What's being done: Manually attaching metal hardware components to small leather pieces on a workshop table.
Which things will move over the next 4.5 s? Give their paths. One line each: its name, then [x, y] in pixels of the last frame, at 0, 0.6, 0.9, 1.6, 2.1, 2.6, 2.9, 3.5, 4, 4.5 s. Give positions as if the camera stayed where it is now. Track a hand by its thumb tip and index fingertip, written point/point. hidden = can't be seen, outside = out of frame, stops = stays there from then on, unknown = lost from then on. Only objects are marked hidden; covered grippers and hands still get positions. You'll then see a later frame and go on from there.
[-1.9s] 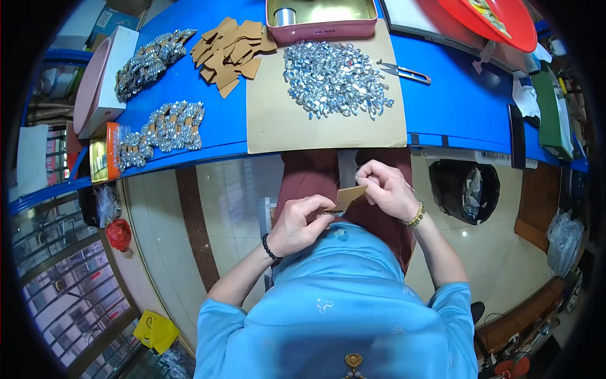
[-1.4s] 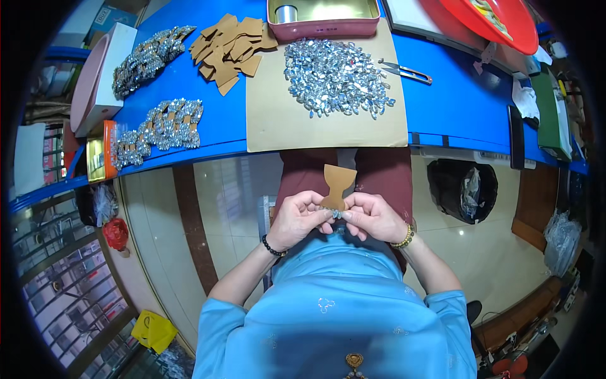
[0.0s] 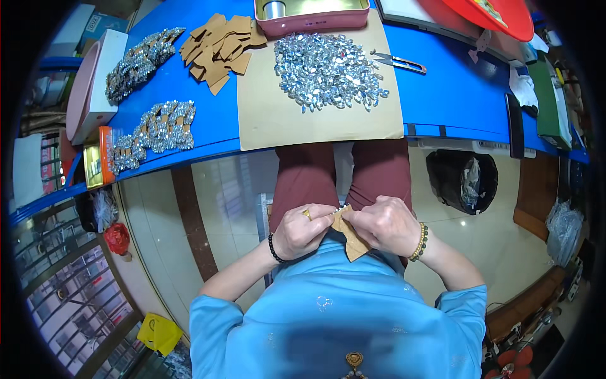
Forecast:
tan bow-shaped leather piece with one row of rhinestones: [349, 233] [349, 235] [349, 237] [360, 210] [352, 191] [344, 176] [337, 176] [191, 157] [183, 160] [314, 165]
left hand: [328, 223]/[331, 219] [328, 224]/[331, 221] [328, 226]/[332, 221] [338, 224]/[343, 230] [338, 210]/[343, 214] [339, 198]/[339, 204] [331, 201]/[332, 199] [201, 178]/[200, 178] [197, 180]/[198, 180] [306, 189]/[305, 183]
right hand: [358, 225]/[354, 218] [356, 226]/[356, 222] [356, 225]/[358, 224] [358, 226]/[359, 228] [352, 213]/[347, 207] [379, 189]/[373, 181] [344, 230]/[344, 224] [468, 202]/[467, 204] [471, 193]/[469, 195] [327, 198]/[330, 196]

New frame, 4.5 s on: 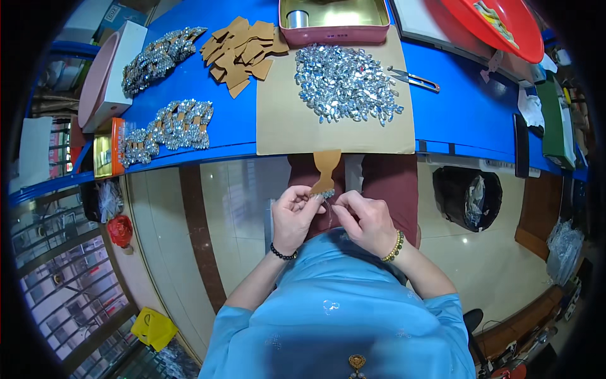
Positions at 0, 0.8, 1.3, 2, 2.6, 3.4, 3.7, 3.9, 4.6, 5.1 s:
tan bow-shaped leather piece with one row of rhinestones: [326, 174] [330, 175] [331, 181] [357, 220] [202, 153] [356, 211] [350, 210] [349, 204] [347, 210] [347, 220]
thin sewing needle with clear thread: [330, 205] [331, 200] [341, 194] [353, 185] hidden hidden hidden [366, 201] hidden hidden
left hand: [317, 197]/[316, 191] [325, 201]/[322, 195] [308, 196]/[309, 189] [337, 220]/[338, 216] [190, 174]/[202, 167] [335, 200]/[339, 205] [336, 205]/[336, 200] [333, 210]/[334, 200] [330, 228]/[334, 220] [328, 233]/[333, 225]
right hand: [338, 207]/[340, 205] [336, 207]/[341, 208] [384, 183]/[385, 177] [357, 173]/[352, 176] [485, 230]/[482, 234] [360, 212]/[360, 214] [357, 205]/[358, 207] [367, 198]/[366, 199] [357, 231]/[356, 230] [353, 235]/[358, 233]

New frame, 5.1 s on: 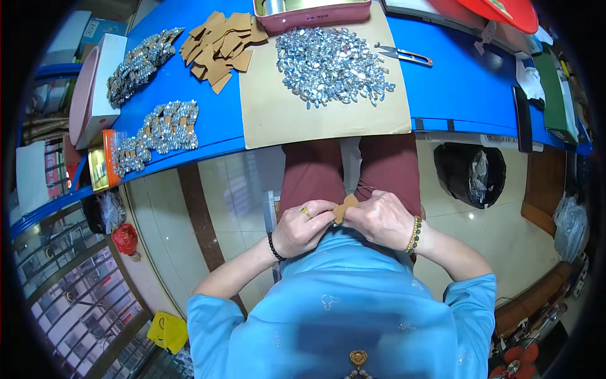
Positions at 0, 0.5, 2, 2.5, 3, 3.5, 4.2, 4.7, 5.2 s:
tan bow-shaped leather piece with one row of rhinestones: [346, 208] [348, 204] [343, 205] [342, 205] [342, 207] [348, 230] [352, 229] [352, 224] [300, 181]
left hand: [328, 223]/[332, 214] [326, 222]/[333, 217] [324, 220]/[328, 214] [322, 221]/[323, 217] [323, 222]/[326, 216] [332, 214]/[337, 216] [334, 208]/[337, 211] [340, 204]/[339, 210] [299, 186]/[300, 183]
right hand: [353, 223]/[358, 221] [353, 225]/[359, 222] [353, 226]/[355, 225] [353, 226]/[354, 224] [352, 225]/[343, 220] [350, 216]/[347, 214] [348, 211]/[347, 208] [357, 199]/[352, 189] [351, 220]/[352, 219]

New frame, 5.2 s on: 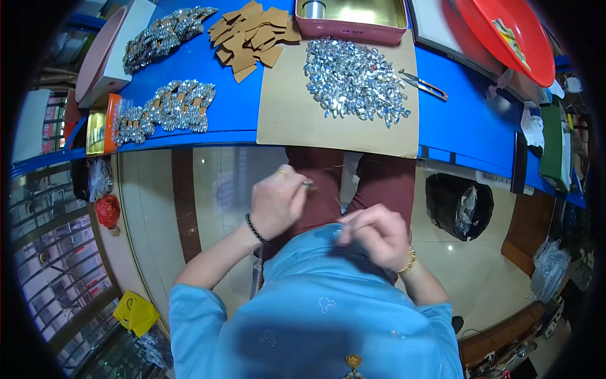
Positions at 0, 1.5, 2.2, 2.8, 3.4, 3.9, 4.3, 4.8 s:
tan bow-shaped leather piece with one row of rhinestones: [305, 185] [324, 209] [325, 210] [319, 206] [345, 217] [246, 170] [287, 209] [319, 213]
left hand: [303, 189]/[305, 186] [321, 201]/[326, 200] [322, 201]/[326, 201] [323, 203]/[322, 203] [332, 219]/[335, 215] [251, 175]/[251, 173] [280, 195]/[278, 192] [311, 196]/[319, 195]
right hand: [353, 230]/[354, 229] [339, 208]/[338, 206] [340, 208]/[340, 205] [336, 201]/[337, 201] [346, 191]/[345, 192] [466, 220]/[464, 216] [443, 200]/[443, 196] [332, 207]/[330, 206]

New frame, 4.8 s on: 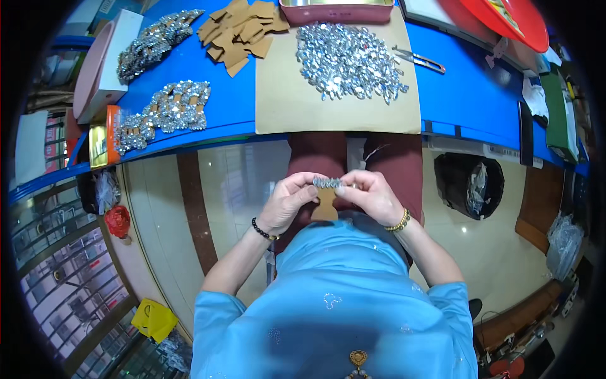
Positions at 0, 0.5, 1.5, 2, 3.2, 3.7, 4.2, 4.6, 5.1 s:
tan bow-shaped leather piece with one row of rhinestones: [326, 198] [298, 195] [325, 197] [332, 198] [336, 205] [338, 192] [221, 144] [264, 108] [260, 109]
thin sewing needle with clear thread: hidden hidden [367, 201] [355, 185] [354, 193] hidden hidden hidden hidden
left hand: [315, 181]/[324, 179] [299, 171]/[305, 178] [328, 192]/[333, 183] [342, 192]/[342, 181] [346, 198]/[344, 181] [346, 190]/[333, 166] [238, 139]/[215, 118] [268, 112]/[262, 88] [317, 105]/[314, 100]
right hand: [338, 191]/[336, 191] [417, 174]/[413, 177] [370, 205]/[371, 204] [353, 197]/[352, 194] [353, 201]/[351, 192] [359, 200]/[361, 183] [485, 208]/[483, 212] [472, 241]/[469, 245] [424, 168]/[422, 170]

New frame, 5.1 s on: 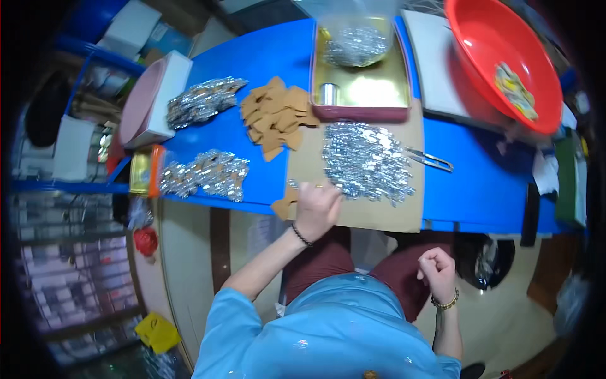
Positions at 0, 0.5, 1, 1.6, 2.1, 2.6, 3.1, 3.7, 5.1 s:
thin sewing needle with clear thread: hidden [364, 223] [354, 227] [365, 227] [382, 218] [369, 215] [365, 216] [371, 218] [365, 214]
small silver rhinestone: hidden [355, 211] [353, 222] [363, 225] hidden hidden hidden hidden hidden
small silver rhinestone: hidden hidden hidden hidden hidden [356, 203] [361, 212] [369, 217] hidden
left hand: [339, 198]/[337, 194] [353, 214]/[354, 208] [348, 223]/[351, 216] [358, 229]/[361, 222] [360, 221]/[359, 213] [354, 207]/[351, 202] [358, 213]/[357, 208] [364, 224]/[364, 220] [356, 206]/[357, 207]
right hand: [422, 259]/[421, 261] [370, 228]/[369, 220] [360, 235]/[357, 225] [366, 233]/[365, 231] [382, 219]/[381, 220] [369, 221]/[371, 219] [370, 224]/[368, 218] [368, 224]/[368, 222] [369, 221]/[367, 213]

